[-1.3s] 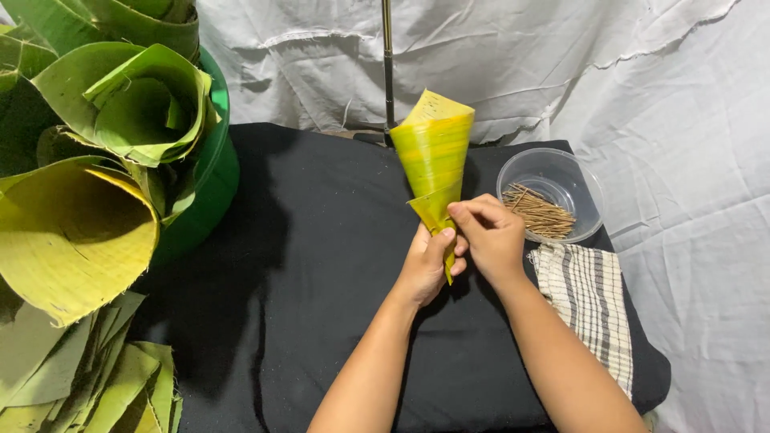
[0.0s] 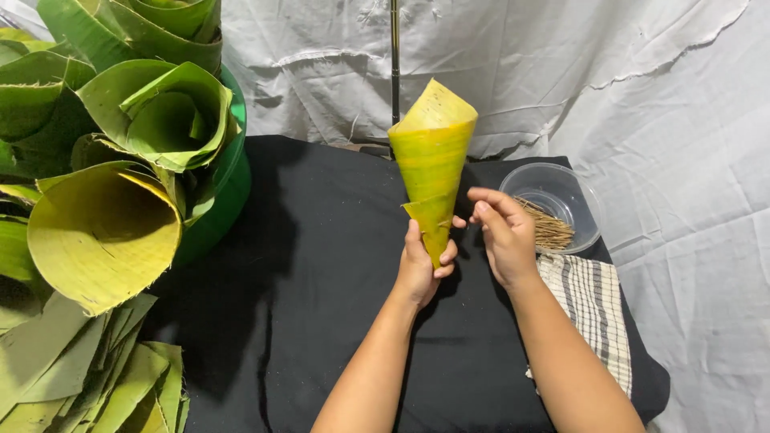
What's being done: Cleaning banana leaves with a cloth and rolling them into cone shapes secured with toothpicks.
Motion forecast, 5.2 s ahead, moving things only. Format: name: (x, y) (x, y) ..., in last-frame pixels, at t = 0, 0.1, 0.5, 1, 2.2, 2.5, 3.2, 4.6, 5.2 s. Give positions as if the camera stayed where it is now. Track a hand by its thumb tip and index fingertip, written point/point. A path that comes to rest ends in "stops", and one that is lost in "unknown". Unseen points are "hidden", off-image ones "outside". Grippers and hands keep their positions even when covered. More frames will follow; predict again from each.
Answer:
yellow-green banana leaf cone: (432, 162) (435, 165) (504, 169) (456, 196) (369, 348) (368, 342) (340, 321) (339, 298) (329, 288)
left hand: (411, 216)/(454, 214) (420, 212)/(436, 218) (458, 236)/(455, 222) (361, 203)/(363, 207) (342, 311)/(343, 275) (348, 296)/(348, 283) (334, 317)/(306, 278) (364, 315)/(348, 284) (351, 314)/(339, 287)
right hand: (480, 203)/(471, 191) (477, 204)/(486, 172) (495, 204)/(584, 168) (456, 250)/(461, 233) (435, 365)/(403, 332) (422, 357)/(376, 342) (431, 361)/(414, 336) (382, 374)/(377, 343) (383, 363)/(395, 330)

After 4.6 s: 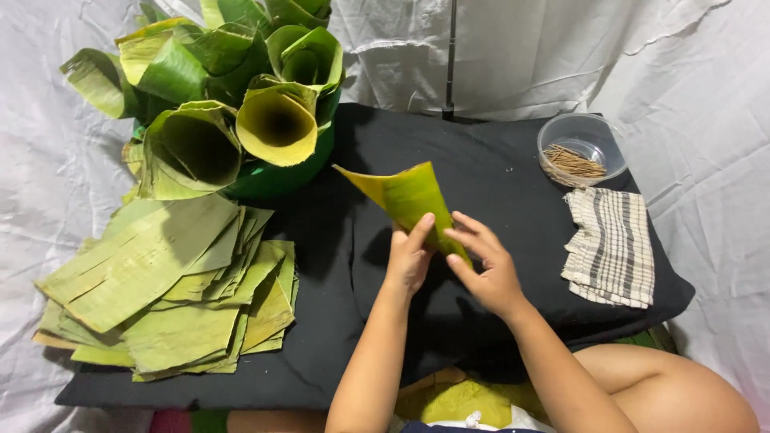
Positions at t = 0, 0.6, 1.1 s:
left hand: (432, 215)/(415, 202) (421, 215)/(409, 202) (416, 210)/(405, 199)
right hand: (448, 257)/(444, 231) (446, 257)/(456, 232) (464, 247)/(466, 230)

